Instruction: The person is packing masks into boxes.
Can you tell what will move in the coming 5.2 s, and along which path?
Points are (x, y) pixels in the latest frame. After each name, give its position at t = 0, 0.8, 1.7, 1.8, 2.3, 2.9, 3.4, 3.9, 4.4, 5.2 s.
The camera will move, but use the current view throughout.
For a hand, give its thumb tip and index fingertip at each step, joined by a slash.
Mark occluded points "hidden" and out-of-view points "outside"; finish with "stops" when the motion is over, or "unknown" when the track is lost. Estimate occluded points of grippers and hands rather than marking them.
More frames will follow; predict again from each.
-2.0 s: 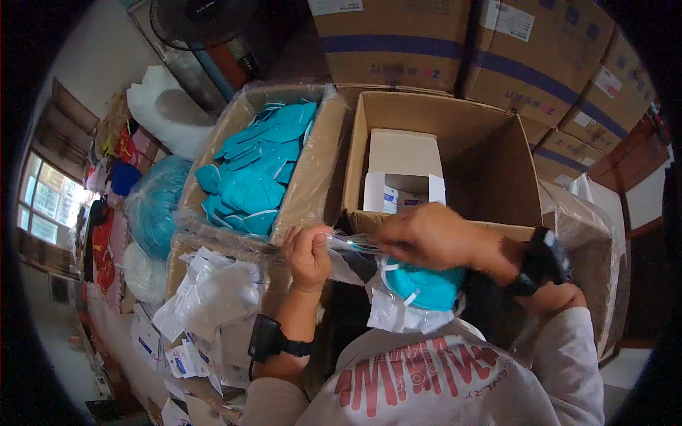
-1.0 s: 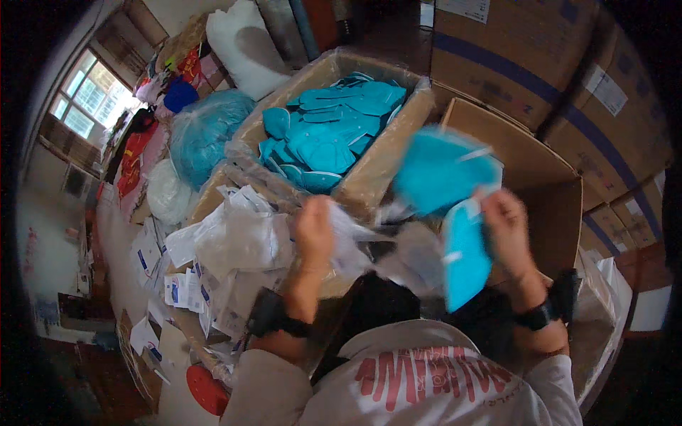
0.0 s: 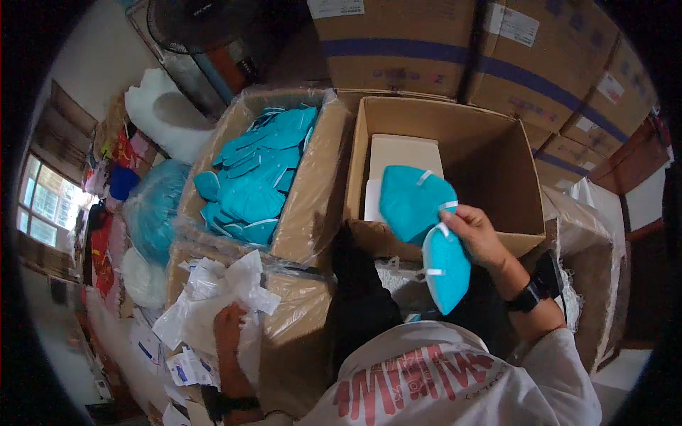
teal folded mask: (447, 268) (448, 236) (416, 270) (413, 270) (408, 298) (328, 297) (362, 344) (388, 326) (388, 315) (380, 335)
teal folded mask: (416, 202) (381, 259) (408, 280) (406, 281) (403, 302) (324, 299) (359, 346) (384, 328) (385, 317) (378, 337)
left hand: (242, 307)/(250, 312) (370, 249)/(372, 243) (407, 272)/(401, 257) (405, 272)/(399, 256) (417, 233)/(411, 244) (365, 258)/(351, 257) (362, 297)/(379, 300) (401, 296)/(394, 299) (394, 290)/(387, 287) (402, 314)/(396, 316)
right hand: (444, 217)/(442, 227) (471, 247)/(459, 247) (434, 276)/(437, 264) (431, 277)/(434, 268) (415, 290)/(412, 285) (449, 272)/(442, 283) (427, 298)/(423, 306) (419, 297)/(408, 296) (413, 297)/(405, 282) (406, 324)/(406, 320)

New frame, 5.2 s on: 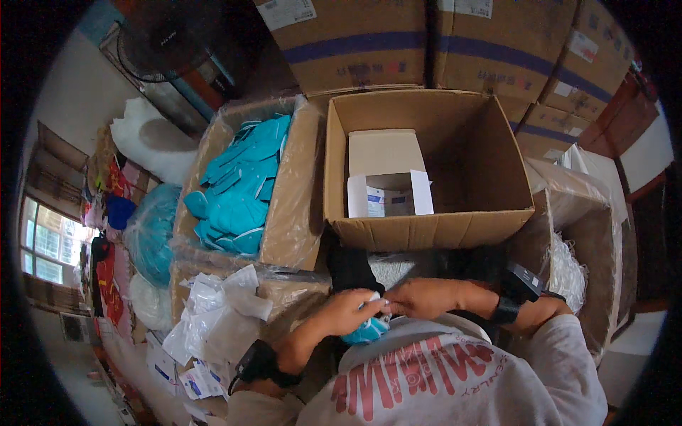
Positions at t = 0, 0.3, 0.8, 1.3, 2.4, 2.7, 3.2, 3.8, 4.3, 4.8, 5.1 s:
teal folded mask: (365, 329) (362, 318) (352, 288) (338, 241) (348, 322) (355, 333) (346, 339) (345, 338) (366, 333) (356, 339) (346, 321)
teal folded mask: (363, 331) (359, 320) (349, 292) (334, 248) (345, 325) (352, 336) (344, 341) (343, 340) (362, 335) (352, 341) (343, 323)
left hand: (383, 306)/(380, 309) (402, 345)/(401, 344) (389, 330)/(392, 331) (275, 150)/(292, 169) (361, 280)/(362, 259) (384, 309)/(381, 301) (409, 340)/(407, 337) (409, 332)/(407, 323) (410, 351)/(413, 344) (404, 341)/(409, 335) (373, 284)/(374, 274)
right hand: (388, 316)/(391, 312) (429, 336)/(435, 332) (526, 254)/(527, 258) (387, 203)/(371, 226) (376, 281)/(378, 281) (383, 300)/(386, 299) (422, 331)/(428, 332) (413, 329)/(414, 328) (469, 325)/(477, 330) (524, 270)/(528, 273) (443, 273)/(437, 277)

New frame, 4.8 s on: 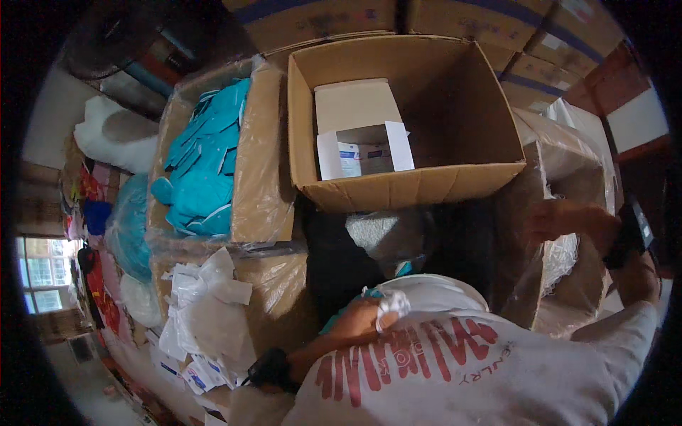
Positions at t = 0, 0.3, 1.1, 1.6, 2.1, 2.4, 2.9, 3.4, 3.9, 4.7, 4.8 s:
teal folded mask: (343, 316) (331, 297) (344, 289) (347, 302) (339, 281) (341, 277) (327, 245) (279, 226) (308, 262) (290, 232) (290, 234)
teal folded mask: (339, 318) (327, 299) (341, 291) (344, 304) (335, 284) (338, 280) (302, 251) (276, 229) (303, 265) (286, 235) (286, 238)
bunch of white elastic straps: hidden hidden hidden hidden hidden hidden hidden (321, 233) (354, 281) (329, 244) (333, 243)
left hand: (394, 316)/(400, 308) (357, 253)/(357, 241) (344, 229)/(351, 226) (351, 248)/(360, 246) (328, 214)/(334, 230) (321, 204)/(329, 222) (301, 198)/(323, 209) (212, 188)/(237, 187) (230, 205)/(268, 202) (219, 187)/(239, 191) (220, 186)/(240, 190)
right hand: (523, 236)/(526, 239) (433, 234)/(426, 238) (356, 251)/(350, 244) (364, 248)/(359, 239) (381, 259)/(362, 203) (363, 263)/(363, 255) (339, 288)/(349, 293) (401, 364)/(394, 347) (323, 243)/(321, 252) (326, 219)/(320, 205) (322, 240)/(315, 218)

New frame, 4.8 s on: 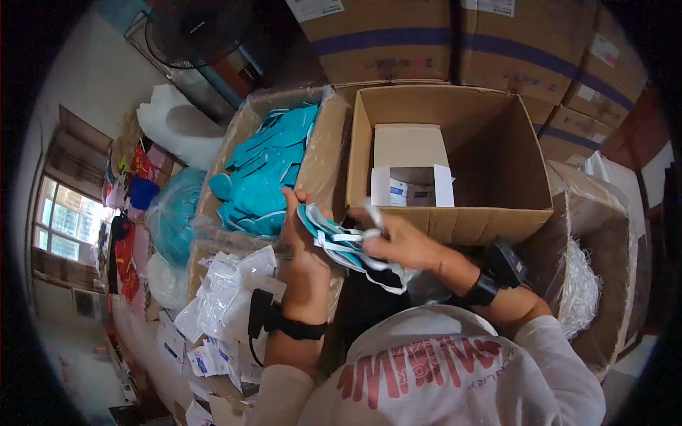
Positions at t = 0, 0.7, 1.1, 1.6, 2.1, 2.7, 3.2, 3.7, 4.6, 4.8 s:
teal folded mask: (335, 241) (357, 235) (345, 225) (348, 231) (344, 228) (316, 185) (305, 237) (280, 196) hidden hidden
teal folded mask: (330, 243) (354, 237) (343, 227) (346, 234) (342, 230) (312, 188) (302, 239) (277, 199) hidden hidden
bunch of white elastic straps: (370, 253) (375, 227) (367, 190) (366, 210) (375, 225) (353, 354) (658, 220) hidden hidden hidden
left hand: (280, 192)/(297, 198) (305, 201)/(327, 204) (298, 179)/(316, 192) (303, 174)/(319, 190) (305, 182)/(327, 196) (263, 165)/(282, 162) (269, 207)/(286, 208) (236, 188)/(254, 184) (357, 189)/(347, 178) (359, 202)/(349, 193)
right hand: (362, 245)/(358, 230) (382, 175)/(376, 200) (356, 204)/(369, 210) (353, 238)/(358, 237) (366, 234)/(359, 231) (372, 314)/(360, 300) (596, 249)/(593, 252) (589, 287)/(589, 291) (396, 203)/(400, 188) (396, 209)/(399, 197)

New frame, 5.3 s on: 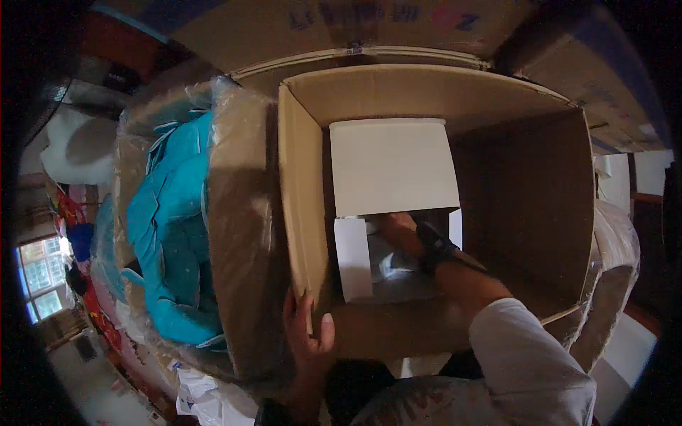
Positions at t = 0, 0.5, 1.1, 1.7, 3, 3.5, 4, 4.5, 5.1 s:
white plastic mask wrappers: hidden (424, 317) outside outside outside outside outside (165, 393) (233, 348)
teal folded mask: hidden hidden hidden hidden outside outside outside (552, 357) (531, 367)
teal folded mask: hidden hidden hidden hidden outside outside outside (580, 311) (542, 311)
left hand: (326, 319)/(309, 297) (354, 330)/(324, 306) outside outside/(398, 419) outside/(290, 425) outside outside/(291, 424) (187, 421)/(181, 413) (281, 357)/(280, 350)
right hand: (379, 229)/(380, 217) (476, 288)/(491, 278) outside/(456, 417) outside outside outside outside (601, 342)/(587, 313) (571, 343)/(561, 330)

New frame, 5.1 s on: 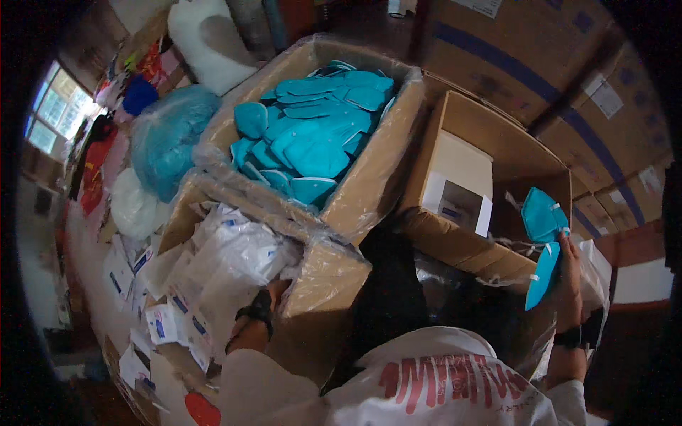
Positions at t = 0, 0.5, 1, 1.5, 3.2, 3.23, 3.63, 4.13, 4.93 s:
teal folded mask: (542, 275) (527, 289) (530, 325) (548, 271) (479, 282) (484, 282) (479, 293) (461, 275) (413, 370)
teal folded mask: (543, 215) (535, 229) (511, 261) (485, 259) (472, 289) (480, 286) (474, 297) (457, 279) (408, 373)
left hand: (292, 285)/(293, 280) (294, 282)/(298, 280) (457, 284)/(463, 267) (487, 267)/(477, 267) (476, 273)/(471, 265) (481, 266)/(476, 256) (502, 246)/(494, 243) (489, 207)/(476, 208) (463, 352)/(462, 345)
right hand: (565, 235)/(557, 236) (555, 251)/(546, 251) (545, 280)/(531, 280) (557, 266)/(564, 253) (491, 286)/(493, 280) (490, 285)/(495, 278) (482, 297)/(482, 281) (519, 286)/(501, 295) (477, 307)/(468, 312)

